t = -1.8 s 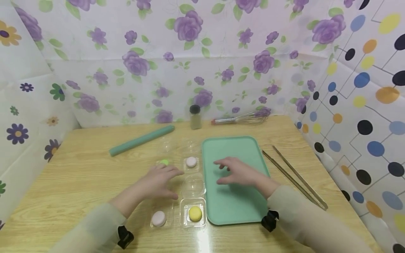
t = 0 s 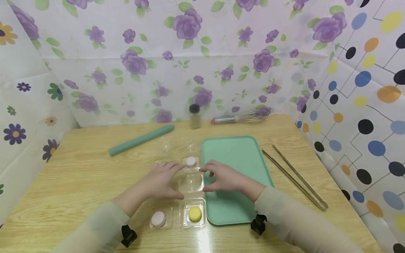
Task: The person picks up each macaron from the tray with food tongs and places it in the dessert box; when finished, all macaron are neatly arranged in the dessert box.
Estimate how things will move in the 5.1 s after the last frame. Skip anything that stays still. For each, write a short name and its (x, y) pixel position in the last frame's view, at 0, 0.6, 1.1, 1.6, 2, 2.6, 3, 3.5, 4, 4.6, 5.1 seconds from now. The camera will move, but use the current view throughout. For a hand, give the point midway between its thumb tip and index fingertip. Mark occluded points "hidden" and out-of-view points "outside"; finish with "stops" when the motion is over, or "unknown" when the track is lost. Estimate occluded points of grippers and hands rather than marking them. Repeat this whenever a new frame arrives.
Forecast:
clear plastic dome lid: (192, 181) (192, 177) (191, 178) (192, 176) (191, 173) (192, 172) (194, 175) (194, 175) (194, 185) (192, 199) (192, 210)
left hand: (184, 179) (184, 177) (185, 176) (183, 173) (183, 171) (184, 173) (185, 174) (186, 175) (186, 184) (183, 198) (184, 208)
right hand: (198, 179) (199, 175) (195, 176) (197, 172) (198, 166) (197, 166) (197, 168) (198, 174) (197, 182) (196, 196) (196, 207)

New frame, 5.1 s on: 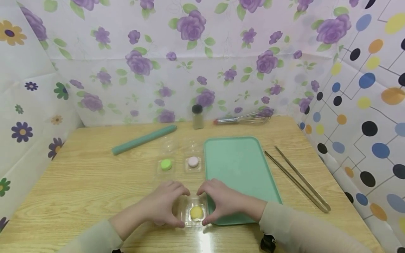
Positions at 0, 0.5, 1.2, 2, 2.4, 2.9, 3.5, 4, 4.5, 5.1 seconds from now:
clear plastic dome lid: hidden hidden hidden hidden hidden (164, 190) (164, 190) (163, 189) (163, 186) (164, 178)
left hand: (186, 207) (186, 210) (188, 206) (188, 205) (182, 198) (161, 185) (150, 185) (154, 182) (153, 181) (154, 175)
right hand: (198, 206) (198, 208) (199, 204) (199, 202) (197, 195) (181, 184) (171, 180) (172, 181) (171, 180) (170, 177)

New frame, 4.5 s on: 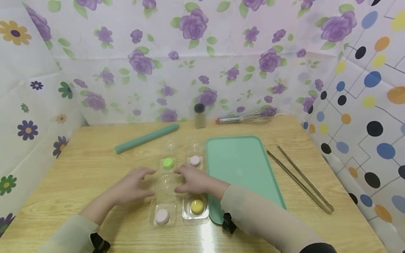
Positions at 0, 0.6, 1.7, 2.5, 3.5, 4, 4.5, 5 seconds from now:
clear plastic dome lid: (165, 185) (166, 177) (168, 171) (167, 172) (166, 192) (164, 205) (163, 211) (163, 207)
left hand: (154, 180) (156, 174) (160, 172) (160, 169) (161, 191) (159, 204) (158, 209) (160, 205)
right hand: (173, 179) (172, 176) (174, 165) (173, 168) (172, 190) (171, 203) (169, 209) (168, 205)

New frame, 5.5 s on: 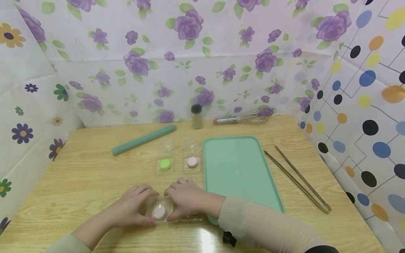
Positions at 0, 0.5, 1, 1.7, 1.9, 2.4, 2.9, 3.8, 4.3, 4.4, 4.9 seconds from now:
left hand: (157, 206) (157, 204) (159, 194) (175, 154) (176, 148) (181, 145) (183, 147) (183, 143) stops
right hand: (165, 205) (169, 193) (186, 176) (197, 150) (198, 146) (196, 143) stops

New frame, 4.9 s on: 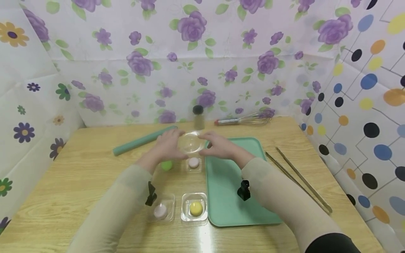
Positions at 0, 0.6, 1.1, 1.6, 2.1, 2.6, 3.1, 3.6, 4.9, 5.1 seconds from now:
clear plastic dome lid: (191, 143) (191, 142) (193, 144) (192, 146) (192, 153) (193, 159) (193, 162) stops
left hand: (185, 143) (185, 142) (187, 145) (187, 144) (187, 151) (187, 157) (186, 161) (186, 163) (161, 147) (163, 147)
right hand: (196, 143) (198, 137) (195, 139) (193, 143) (192, 151) (193, 157) (194, 161) (194, 162) (174, 146) (173, 147)

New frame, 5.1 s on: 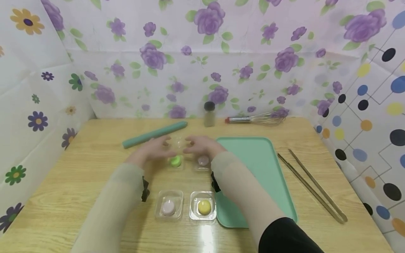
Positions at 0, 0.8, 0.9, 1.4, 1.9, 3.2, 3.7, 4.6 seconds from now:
clear plastic dome lid: (178, 145) (183, 138) (184, 139) (186, 143) (185, 142) (180, 143) (177, 150) (175, 158)
left hand: (173, 143) (175, 142) (175, 144) (178, 145) (177, 141) (174, 141) (172, 147) (168, 155)
right hand: (183, 143) (190, 136) (191, 135) (191, 141) (188, 140) (182, 142) (179, 147) (175, 157)

